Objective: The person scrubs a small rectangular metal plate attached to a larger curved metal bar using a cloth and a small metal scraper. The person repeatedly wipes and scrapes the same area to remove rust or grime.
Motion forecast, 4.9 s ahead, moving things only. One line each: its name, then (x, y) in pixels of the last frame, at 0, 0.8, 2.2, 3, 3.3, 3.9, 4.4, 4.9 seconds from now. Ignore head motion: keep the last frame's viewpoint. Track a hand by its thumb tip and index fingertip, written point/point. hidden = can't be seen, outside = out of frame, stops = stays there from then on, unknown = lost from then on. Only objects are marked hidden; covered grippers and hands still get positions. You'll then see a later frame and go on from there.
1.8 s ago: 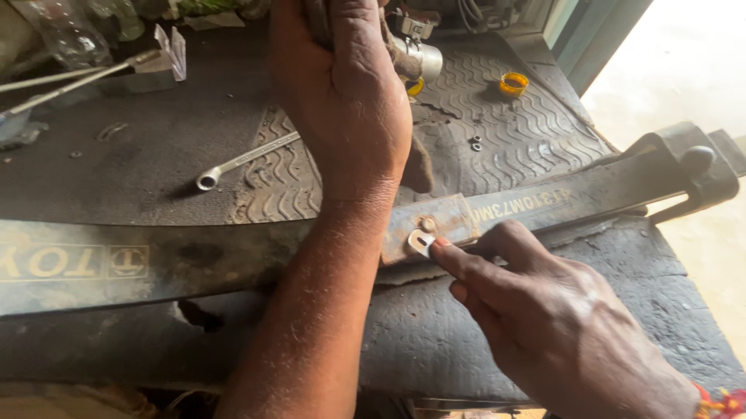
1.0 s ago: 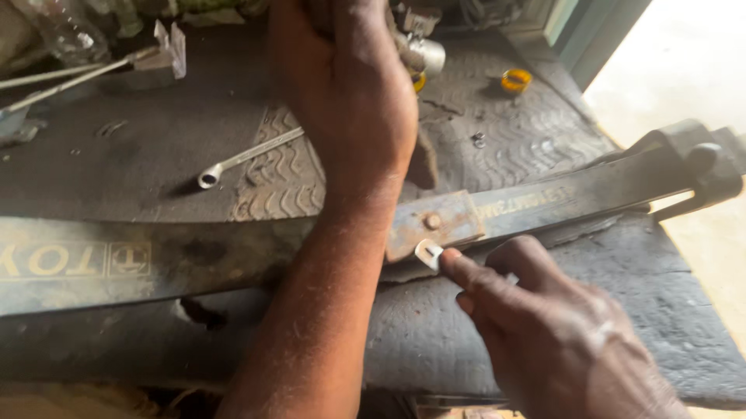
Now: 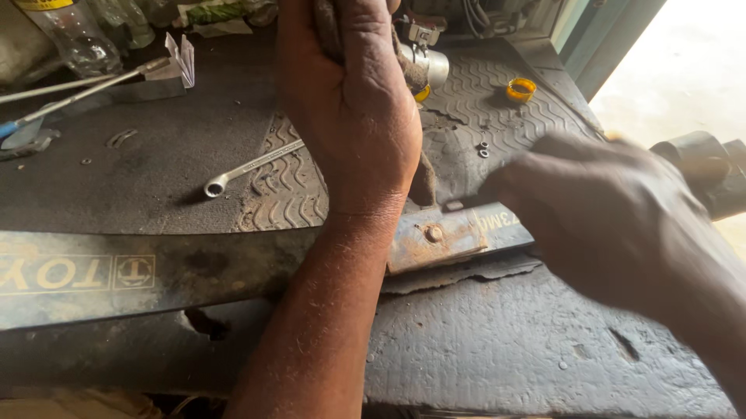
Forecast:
hacksaw blade scraper: (525, 176) (561, 131) (545, 157) (585, 164) (624, 148) (586, 157) (562, 129) (521, 130)
brown cloth rag: (390, 70) (410, 59) (414, 62) (404, 48) outside (250, 376) (242, 355) (247, 360)
left hand: outside/(387, 27) outside/(393, 2) outside/(392, 1) outside outside/(11, 310) (161, 260)/(128, 202) (159, 268)/(142, 227) (163, 269)/(151, 225)
right hand: (508, 194)/(488, 192) (455, 207)/(444, 201) (452, 217)/(433, 217) (470, 210)/(451, 205) (515, 176)/(497, 174) (460, 222)/(442, 211) (446, 209)/(433, 202) (441, 219)/(426, 217)

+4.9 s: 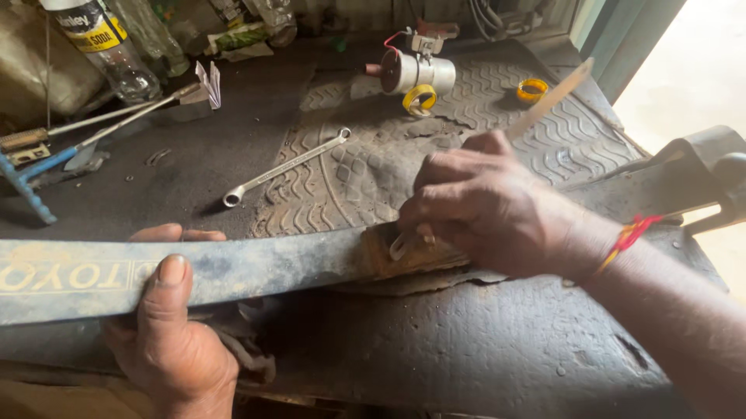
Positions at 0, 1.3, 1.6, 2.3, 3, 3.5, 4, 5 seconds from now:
hacksaw blade scraper: (504, 140) hidden (652, 322) (606, 356) (414, 277) (572, 327) (599, 358) (615, 358)
left hand: (177, 270)/(172, 234) (176, 262)/(175, 231) (182, 262)/(175, 234) (190, 268)/(180, 241) (193, 265)/(184, 236) (199, 264)/(184, 233) stops
right hand: (429, 226)/(417, 224) (537, 196)/(518, 188) (492, 308)/(467, 279) (442, 287)/(426, 263) (436, 304)/(413, 272) (421, 286)/(409, 261) (433, 301)/(420, 272) (452, 301)/(434, 273)

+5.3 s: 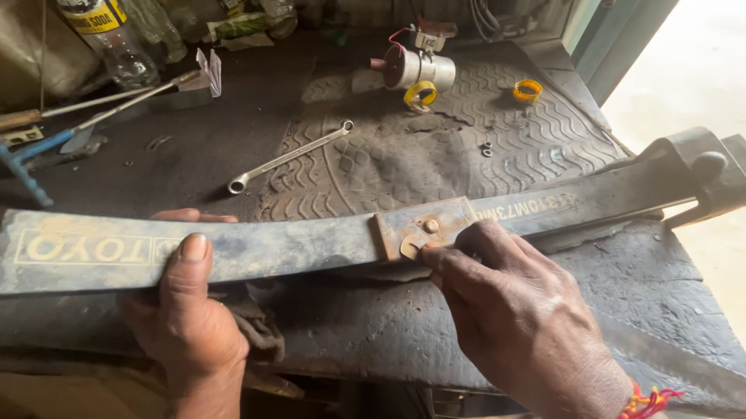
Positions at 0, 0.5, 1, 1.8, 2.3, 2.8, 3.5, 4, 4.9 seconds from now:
hacksaw blade scraper: (606, 331) (613, 335) (652, 285) (639, 270) (643, 272) (625, 268) (617, 285) (610, 303) (575, 283)
left hand: (199, 243)/(192, 220) (189, 250)/(178, 224) (191, 253)/(183, 227) (196, 249)/(182, 226) (199, 246)/(188, 221) (197, 247)/(186, 219) (195, 245)/(184, 219) (194, 246)/(185, 218) (189, 253)/(176, 222)
right hand: (449, 286)/(433, 258) (444, 286)/(429, 257) (491, 260)/(486, 239) (469, 263)/(462, 245) (458, 267)/(449, 252) (450, 270)/(439, 250) (447, 273)/(441, 257) (421, 271)/(418, 253) (411, 262)/(407, 250)

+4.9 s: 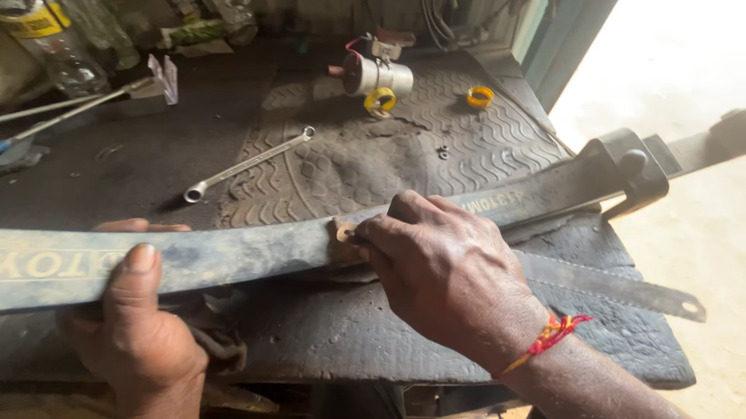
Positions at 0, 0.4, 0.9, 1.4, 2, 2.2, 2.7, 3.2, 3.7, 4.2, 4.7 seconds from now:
hacksaw blade scraper: (525, 268) (538, 268) (561, 304) (585, 305) (619, 305) (634, 307) (638, 306) (645, 310) (652, 310) (657, 306) (678, 307)
brown cloth rag: (219, 341) (218, 341) (213, 339) (216, 347) (149, 376) (318, 203) (389, 239) (393, 221) (416, 277) (472, 243) (336, 334)
curved metal bar with rusty plate: (385, 232) (395, 223) (397, 222) (388, 227) (379, 218) stops
left hand: (146, 255)/(133, 225) (146, 249)/(139, 224) (146, 248)/(129, 221) (142, 259)/(127, 233) (180, 354)/(105, 308) (325, 194)/(318, 160) (369, 270)/(388, 225) (380, 233)/(368, 190) (398, 276)/(407, 257) (478, 250)/(487, 251) (286, 384)/(324, 305)
right hand: (373, 256)/(370, 245) (390, 247)/(385, 233) (400, 259)/(397, 242) (439, 263)/(432, 246) (472, 249)/(472, 233) (487, 253)/(480, 237) (488, 260)/(484, 247) (496, 251)/(494, 238) (501, 248)/(499, 237) (521, 223)/(526, 213) (540, 215)/(554, 204)

